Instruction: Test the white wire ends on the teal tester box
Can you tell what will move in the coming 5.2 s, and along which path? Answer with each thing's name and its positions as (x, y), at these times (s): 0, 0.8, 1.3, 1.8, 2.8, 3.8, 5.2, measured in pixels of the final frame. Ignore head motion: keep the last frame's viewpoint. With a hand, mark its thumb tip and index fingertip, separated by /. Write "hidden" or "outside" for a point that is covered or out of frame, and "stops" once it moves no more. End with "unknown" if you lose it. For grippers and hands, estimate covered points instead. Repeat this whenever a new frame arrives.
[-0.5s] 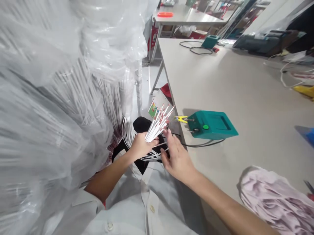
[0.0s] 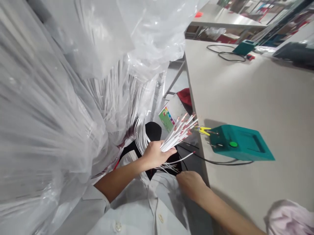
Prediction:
bundle of white wires with red tips: (166, 145) (137, 135) (145, 132) (183, 130) (188, 127) (189, 124) (185, 127)
left hand: (174, 151)/(173, 150) (153, 130)/(152, 132) (160, 131)/(156, 132) (197, 135)/(189, 142) (200, 128)/(197, 129) (202, 126)/(204, 132) (198, 128)/(197, 134)
right hand: (186, 179)/(182, 184) (145, 159)/(146, 156) (152, 159)/(147, 149) (205, 133)/(196, 131) (199, 131)/(193, 134) (209, 130)/(206, 129) (200, 130)/(197, 130)

